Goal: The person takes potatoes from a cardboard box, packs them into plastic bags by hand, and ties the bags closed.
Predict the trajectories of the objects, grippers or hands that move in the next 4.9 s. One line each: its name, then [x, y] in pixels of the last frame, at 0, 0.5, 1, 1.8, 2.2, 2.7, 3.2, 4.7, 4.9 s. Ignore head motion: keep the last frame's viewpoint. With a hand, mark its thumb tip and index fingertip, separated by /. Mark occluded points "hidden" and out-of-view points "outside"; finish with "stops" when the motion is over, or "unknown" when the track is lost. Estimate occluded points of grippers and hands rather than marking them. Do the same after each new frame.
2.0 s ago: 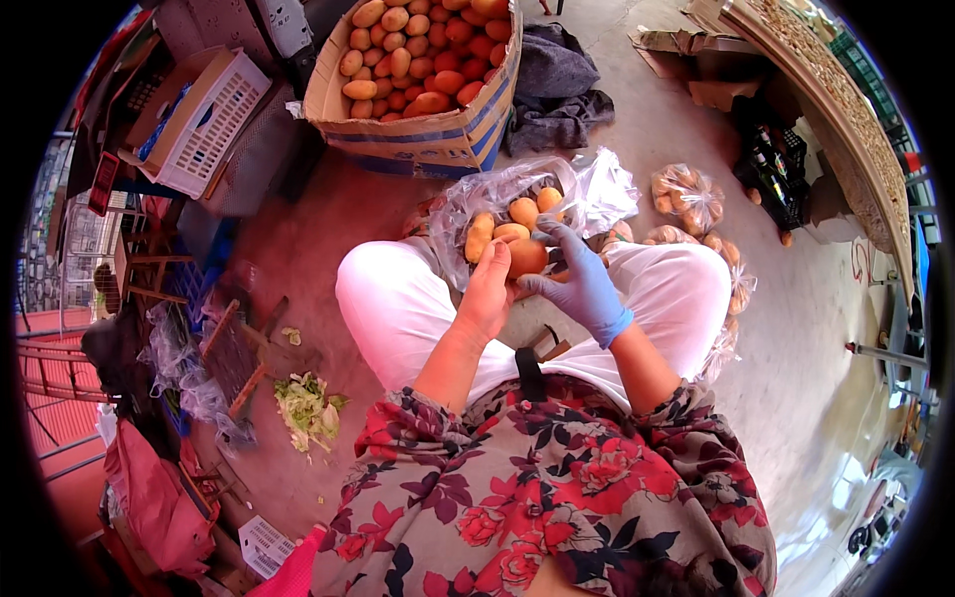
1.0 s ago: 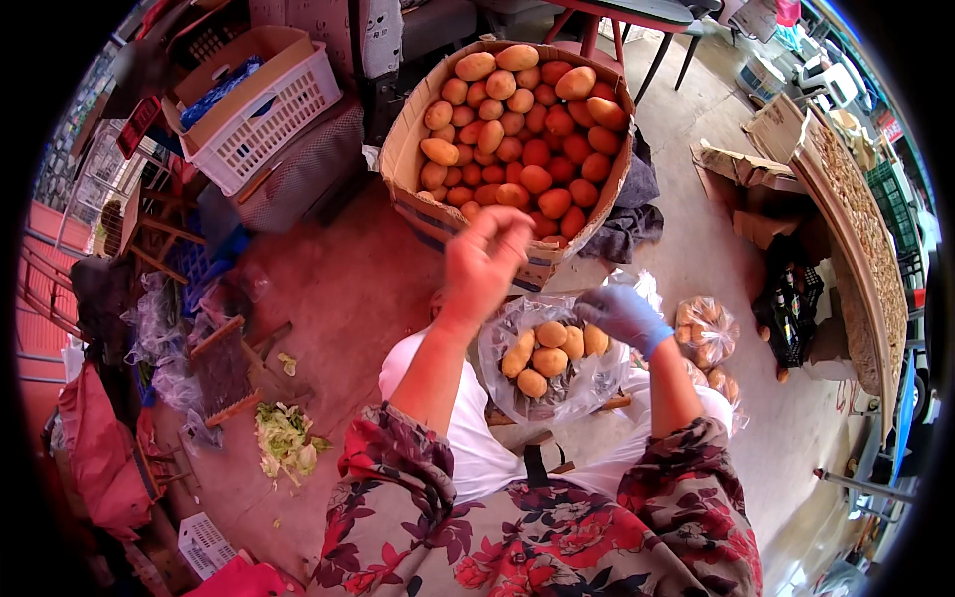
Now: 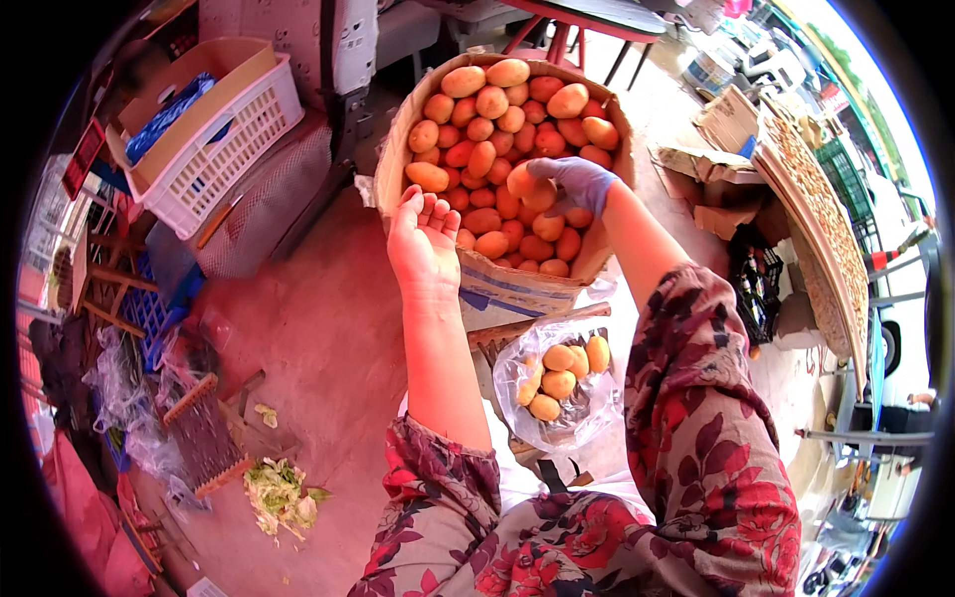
round potato: [522, 181] [702, 365] [740, 452] [715, 483] [709, 501] [693, 481] [674, 449] hidden hidden
round potato: [540, 194] [731, 360] [761, 471] [715, 456] [705, 472] [693, 492] [679, 469] hidden hidden
left hand: [421, 193]/[421, 187] [696, 396]/[710, 336] [742, 416]/[746, 418] [702, 508]/[732, 471] [698, 519]/[719, 474] [689, 463]/[702, 457] [673, 436]/[689, 440] [556, 287]/[563, 272] [388, 233]/[379, 225]
right hand: [532, 168]/[530, 181] [752, 374]/[718, 349] [772, 488]/[759, 454] [704, 488]/[724, 457] [694, 525]/[734, 504] [685, 501]/[714, 490] [695, 485]/[713, 462] [574, 263]/[564, 247] [450, 194]/[462, 181]

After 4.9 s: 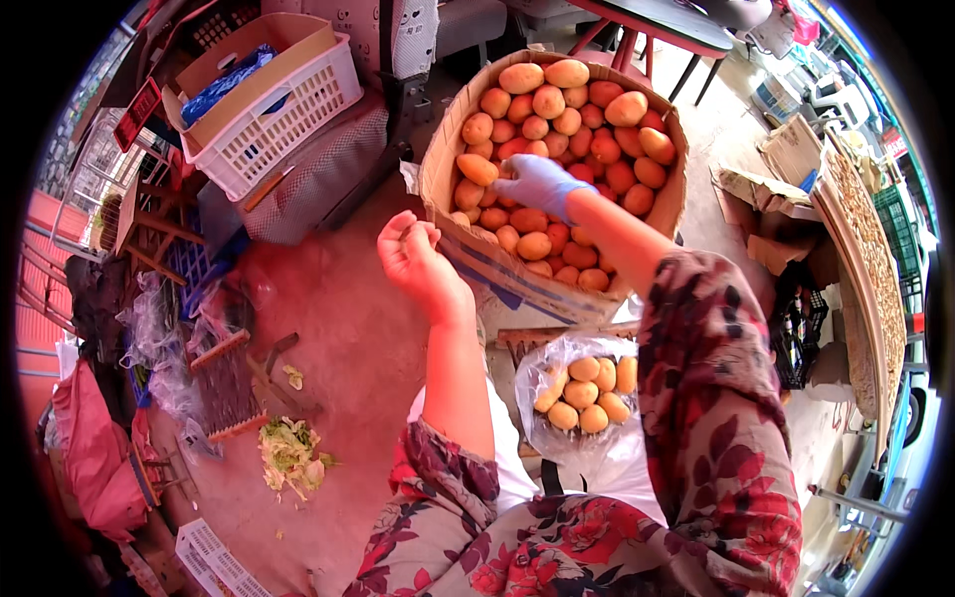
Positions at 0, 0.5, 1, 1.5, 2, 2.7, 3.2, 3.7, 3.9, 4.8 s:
long oval potato: [477, 169] [507, 176] [500, 155] [689, 321] [667, 398] [635, 394] [559, 397] [573, 404] stops
oval potato: hidden hidden [513, 174] [623, 315] [616, 407] [627, 403] [581, 383] hidden hidden hidden
left hand: [421, 223]/[412, 214] [494, 203]/[487, 195] [454, 209]/[447, 200] [566, 281]/[573, 254] [642, 440]/[640, 398] [548, 373]/[529, 347] [524, 385]/[513, 355] [529, 353]/[526, 353] [502, 334]/[510, 345] [491, 351]/[482, 339]
right hand: [492, 191]/[507, 179] [503, 196]/[526, 174] [517, 154]/[520, 164] [708, 315]/[663, 303] [657, 386]/[628, 365] [646, 393]/[614, 375] [567, 393]/[572, 369] [568, 438]/[588, 391] [605, 427]/[606, 417] [586, 420]/[588, 383]

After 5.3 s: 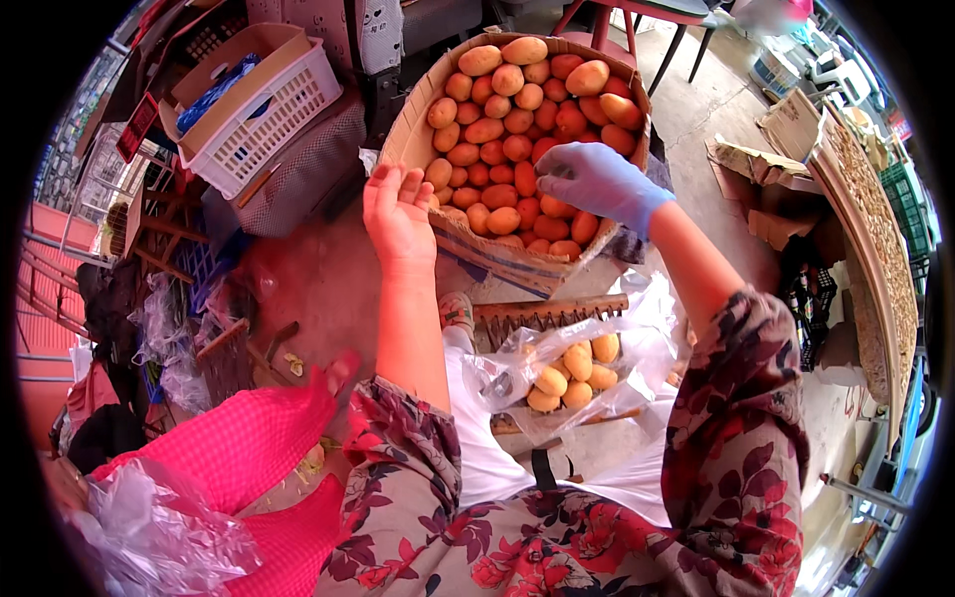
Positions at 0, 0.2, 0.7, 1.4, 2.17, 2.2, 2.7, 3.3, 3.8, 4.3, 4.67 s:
oval yellow potato: hidden hidden [511, 224] [545, 287] [632, 463] [637, 463] [640, 455] [585, 443] [582, 473] [568, 477] [562, 473]
plump yellow potato: hidden hidden hidden [585, 309] [653, 493] [656, 494] [650, 487] [644, 437] [618, 451] [604, 453] [597, 447]
left hand: [402, 176]/[401, 170] [401, 169]/[407, 167] [421, 150]/[425, 148] [561, 304]/[543, 243] [628, 469]/[644, 430] [632, 467]/[648, 431] [632, 449]/[650, 429] [583, 413]/[599, 418] [624, 462]/[618, 437] [608, 467]/[611, 437] [602, 475]/[601, 432]
right hand: [551, 189]/[548, 172] [565, 216]/[556, 198] [529, 234]/[518, 214] [555, 318]/[555, 252] [625, 485]/[657, 476] [629, 485]/[662, 477] [670, 460]/[654, 451] [682, 428]/[624, 432] [648, 428]/[613, 439] [615, 473]/[627, 452] [606, 473]/[619, 459]

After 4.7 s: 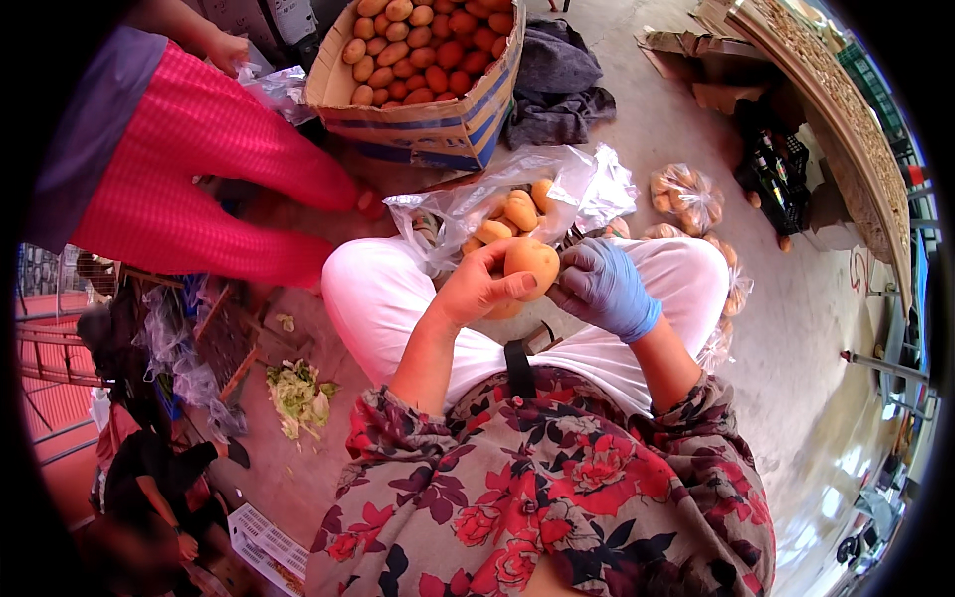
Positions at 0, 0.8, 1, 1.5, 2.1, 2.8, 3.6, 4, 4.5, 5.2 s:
clear plastic bag: [489, 213] [489, 213] [489, 213] [489, 213] [489, 213] [497, 225] [484, 220] [490, 221] [509, 224] [503, 217]
plump yellow potato: [530, 267] [536, 276] [532, 271] [518, 252] [548, 256] [549, 269] [490, 231] hidden hidden hidden
left hand: [540, 290]/[538, 259] [541, 305]/[538, 263] [534, 298]/[537, 252] [526, 268]/[523, 244] [548, 264]/[543, 247] [438, 213]/[408, 204] [395, 212]/[401, 197] [404, 218]/[409, 205] [430, 172]/[438, 159] [373, 210]/[383, 199]
right hand: [553, 298]/[556, 272] [555, 304]/[557, 272] [551, 303]/[568, 258] [555, 272]/[558, 242] [540, 249]/[525, 248] [549, 293]/[556, 268] [465, 227]/[473, 216] [472, 246]/[472, 227] [549, 260]/[559, 249] [598, 186]/[624, 149]

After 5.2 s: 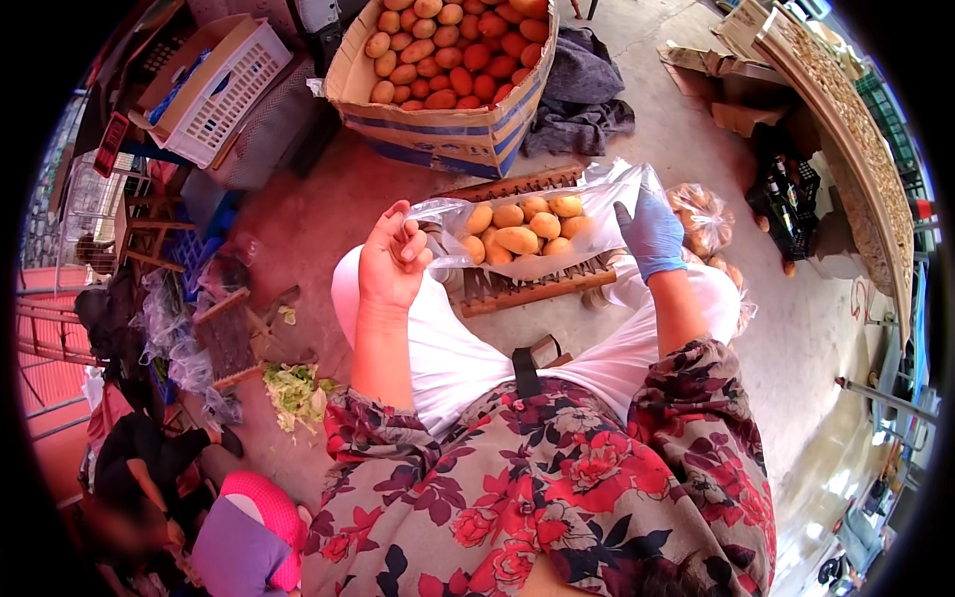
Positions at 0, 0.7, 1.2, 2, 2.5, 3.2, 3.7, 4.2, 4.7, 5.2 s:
oblong potato: hidden hidden hidden [440, 74] [525, 140] [537, 269] [558, 294] [557, 297] [534, 240] [532, 248]
large brownish potato: hidden hidden hidden [467, 81] [534, 182] [578, 315] [541, 342] [535, 343] [527, 289] [545, 288]
left hand: [394, 216]/[405, 206] [440, 209]/[411, 185] [487, 119]/[477, 113] [494, 136]/[487, 117] [514, 185]/[500, 107] [520, 266]/[545, 253] [553, 297]/[560, 264] [561, 300]/[566, 274] [502, 230]/[544, 237] [510, 244]/[545, 247]
right hand: [618, 206]/[647, 171] [596, 221]/[594, 213] [470, 41]/[475, 51] [435, 74]/[454, 79] [554, 147]/[519, 151] [569, 338]/[574, 287] [585, 318]/[601, 271] [575, 326]/[589, 309] [573, 333]/[590, 300] [558, 328]/[570, 313]

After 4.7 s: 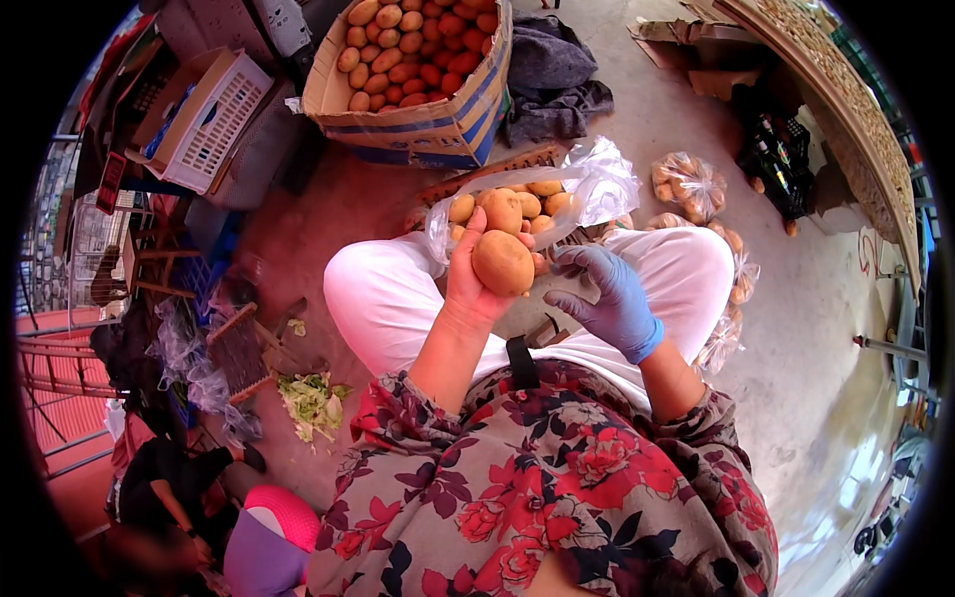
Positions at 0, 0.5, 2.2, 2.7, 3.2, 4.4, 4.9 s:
clear plastic bag: [500, 213] [500, 213] [496, 231] [481, 219] [496, 232] stops
oblong potato: [503, 213] [504, 223] [506, 200] [444, 208] hidden hidden hidden
large brownish potato: [503, 263] [520, 260] [519, 215] [493, 201] hidden hidden hidden
left hand: [470, 208]/[514, 210] [483, 222]/[519, 222] [447, 237]/[434, 232] [397, 227]/[404, 216] [354, 183]/[360, 167] [282, 94]/[281, 93] [278, 97]/[278, 96]
right hand: [551, 300]/[563, 264] [538, 297]/[546, 280] [520, 218]/[511, 195] [496, 207]/[497, 193] [495, 164]/[484, 166] [363, 108]/[376, 122] [358, 139]/[381, 137]

